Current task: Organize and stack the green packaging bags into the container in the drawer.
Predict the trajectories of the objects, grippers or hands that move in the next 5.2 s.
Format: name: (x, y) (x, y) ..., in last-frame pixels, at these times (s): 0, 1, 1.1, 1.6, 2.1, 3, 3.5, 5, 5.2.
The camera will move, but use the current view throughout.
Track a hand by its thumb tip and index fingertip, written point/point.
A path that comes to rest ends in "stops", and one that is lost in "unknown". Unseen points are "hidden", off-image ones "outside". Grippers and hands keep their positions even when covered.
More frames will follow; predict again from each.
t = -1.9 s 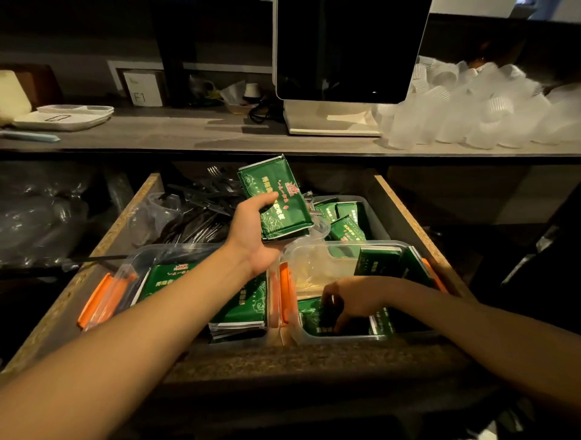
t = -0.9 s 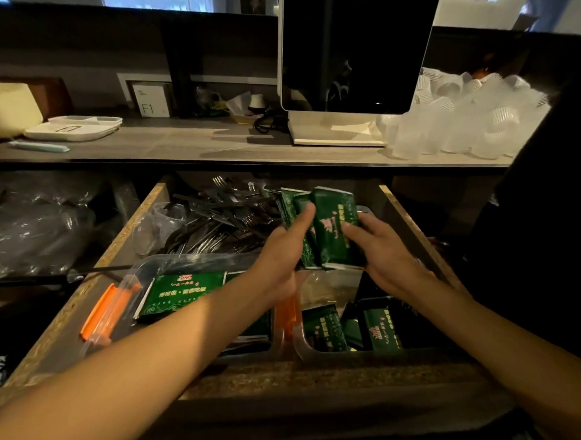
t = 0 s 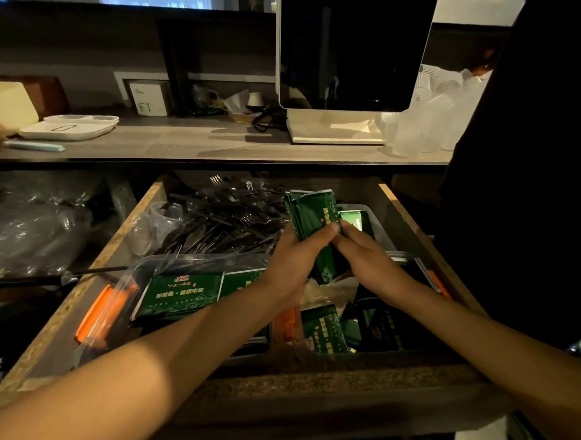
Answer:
stack of green packets: (314, 231) (280, 202) (282, 205) (290, 210) (323, 230) (334, 241) (335, 244) stops
green packet: (322, 329) (321, 324) (321, 323) (363, 239) (342, 220) hidden hidden hidden hidden
green packet: hidden (384, 276) (384, 276) hidden hidden (384, 277) (379, 276) (345, 239) hidden
left hand: (331, 228)/(332, 218) (281, 198)/(288, 195) (286, 201)/(291, 199) (294, 204)/(291, 202) (325, 203)/(297, 208) (338, 226)/(330, 230) (339, 232)/(331, 232) (348, 231)/(323, 234) (350, 219)/(332, 235)
right hand: (327, 228)/(313, 223) (326, 322)/(323, 309) (322, 331)/(314, 317) (362, 239)/(346, 227) (347, 217)/(345, 198) (402, 274)/(397, 257) (379, 275)/(378, 244) (366, 205)/(356, 192) (352, 205)/(347, 188)

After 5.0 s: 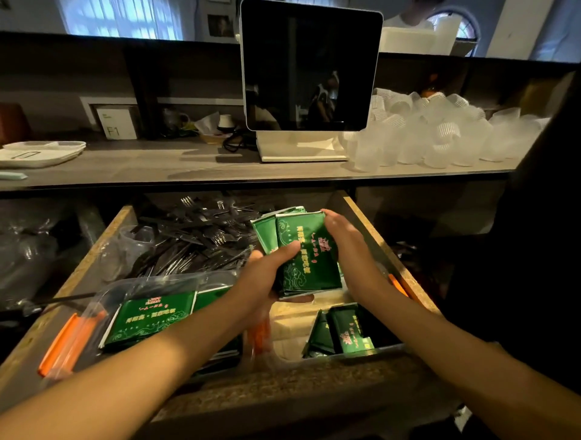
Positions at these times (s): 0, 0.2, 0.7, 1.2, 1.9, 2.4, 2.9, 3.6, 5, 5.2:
stack of green packets: (301, 252) (302, 255) (305, 256) (308, 265) (307, 269) (309, 271) (311, 275) (284, 244) (296, 263) (296, 253)
green packet: hidden hidden hidden (381, 293) (375, 289) (379, 238) (311, 268) hidden hidden hidden
green packet: hidden hidden hidden hidden hidden hidden hidden (334, 286) (308, 232) (299, 236)
left hand: (308, 243)/(290, 247) (309, 232)/(298, 248) (303, 225)/(301, 247) (311, 254)/(313, 264) (310, 258)/(317, 263) (310, 259)/(314, 265) (317, 253)/(328, 262) (287, 228)/(284, 231) (282, 226)/(306, 236) (294, 233)/(311, 239)
right hand: (325, 218)/(316, 207) (310, 220)/(308, 204) (316, 231)/(331, 196) (368, 241)/(362, 238) (378, 284)/(389, 276) (384, 213)/(379, 209) (317, 234)/(315, 234) (335, 291)/(346, 300) (309, 222)/(302, 219) (302, 224)/(288, 222)

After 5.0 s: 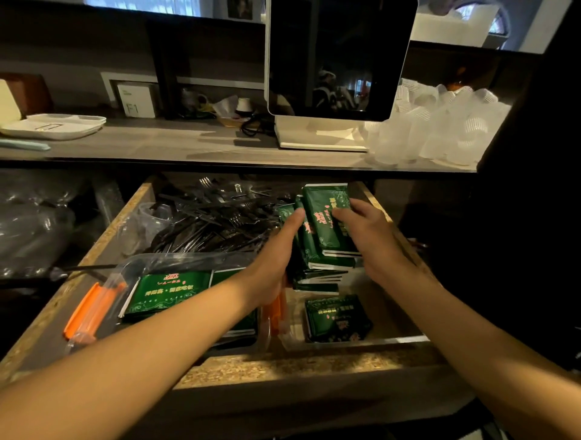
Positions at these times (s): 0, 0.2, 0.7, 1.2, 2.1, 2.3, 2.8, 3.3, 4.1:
stack of green packets: (316, 249) (317, 239) (303, 232) (301, 212) (213, 217) (190, 230) (155, 278) (175, 296) (164, 309)
left hand: (304, 211)/(327, 223) (317, 219)/(333, 226) (309, 210)/(309, 205) (292, 182)/(289, 178) (162, 207)/(199, 220) (136, 210)/(140, 197) (102, 255)/(119, 261) (138, 285)/(132, 274) (143, 253)/(148, 291)
right hand: (331, 209)/(324, 205) (324, 211)/(311, 207) (302, 234)/(310, 193) (303, 231)/(300, 217) (210, 198)/(222, 209) (185, 221)/(208, 215) (143, 258)/(156, 268) (163, 284)/(187, 289) (161, 300)/(172, 276)

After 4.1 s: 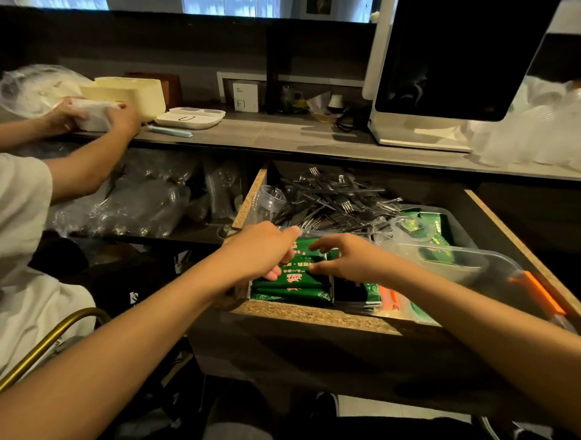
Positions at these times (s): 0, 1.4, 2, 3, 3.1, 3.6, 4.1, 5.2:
stack of green packets: (292, 274) (289, 273) (286, 262) (287, 254) stops
stack of green packets: (450, 306) (450, 306) (450, 306) (450, 306) (450, 306) (444, 313) (468, 235) (415, 210)
green packet: hidden hidden hidden hidden hidden hidden (455, 320) (465, 257)
left hand: (297, 224)/(295, 256) (311, 214)/(312, 245) (326, 231)/(307, 254) (405, 188)/(427, 216) (423, 193)/(437, 218) (425, 205)/(449, 226) (445, 209)/(445, 214) (393, 179)/(425, 212)
right hand: (305, 264)/(305, 248) (339, 225)/(331, 246) (313, 226)/(301, 243) (437, 224)/(427, 237) (434, 255)/(428, 258) (431, 319)/(421, 303) (450, 226)/(446, 227) (443, 242)/(439, 243)

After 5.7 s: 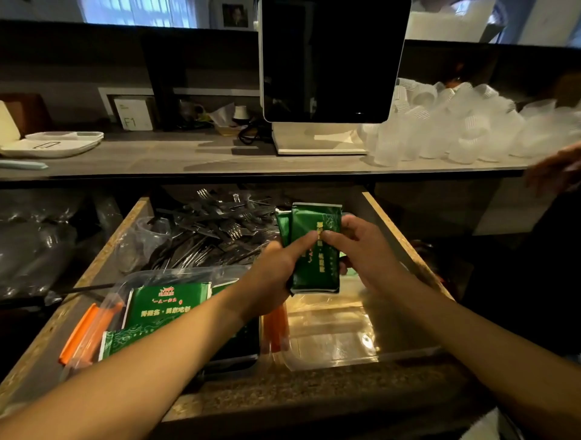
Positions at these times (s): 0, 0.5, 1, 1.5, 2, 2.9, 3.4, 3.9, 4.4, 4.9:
stack of green packets: (307, 248) (295, 216) (282, 177) (298, 187) (317, 191) (290, 182) (304, 187) (318, 189) (296, 166) (293, 176)
green packet: hidden (340, 234) (333, 228) (358, 182) (318, 196) hidden hidden hidden hidden hidden
green packet: hidden hidden hidden hidden hidden (339, 243) (324, 189) (318, 192) hidden hidden
green packet: hidden hidden hidden hidden hidden hidden hidden hidden (341, 243) (328, 238)
left hand: (316, 236)/(318, 240) (301, 210)/(323, 216) (284, 173)/(302, 179) (299, 186)/(311, 189) (331, 187)/(332, 195) (291, 175)/(308, 180) (307, 173)/(314, 190) (320, 163)/(310, 183) (295, 163)/(290, 172) (291, 176)/(291, 181)
right hand: (324, 232)/(322, 233) (344, 211)/(336, 208) (333, 241)/(332, 237) (356, 172)/(358, 169) (326, 185)/(313, 181) (344, 241)/(348, 244) (331, 180)/(324, 183) (320, 188)/(312, 181) (335, 215)/(334, 217) (324, 245)/(333, 237)

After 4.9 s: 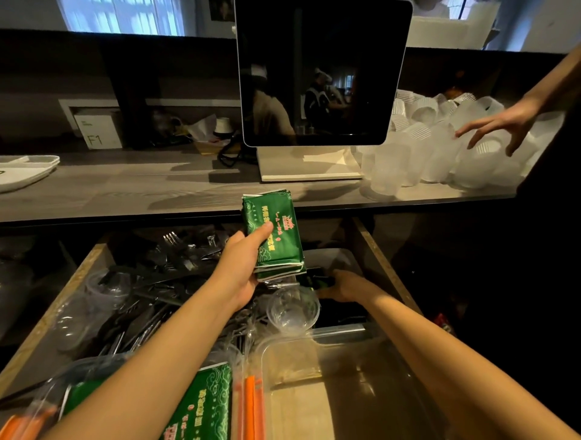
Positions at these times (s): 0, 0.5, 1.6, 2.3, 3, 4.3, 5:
stack of green packets: (274, 232) (279, 239) (318, 268) (270, 243) (290, 249) (281, 240) (291, 247)
green packet: (320, 283) (335, 277) (318, 264) hidden hidden hidden hidden
green packet: hidden hidden hidden (319, 282) (346, 227) (281, 233) hidden
green packet: hidden hidden hidden hidden (329, 305) (327, 295) (350, 223)
left hand: (273, 226)/(274, 228) (278, 230)/(277, 234) (306, 255)/(325, 266) (274, 221)/(263, 231) (280, 227)/(262, 233) (285, 229)/(271, 233) (289, 224)/(272, 232)
right hand: (314, 292)/(325, 279) (334, 259)/(335, 254) (326, 235)/(334, 211) (323, 294)/(326, 281) (355, 226)/(346, 219) (325, 307)/(320, 279) (359, 220)/(349, 215)

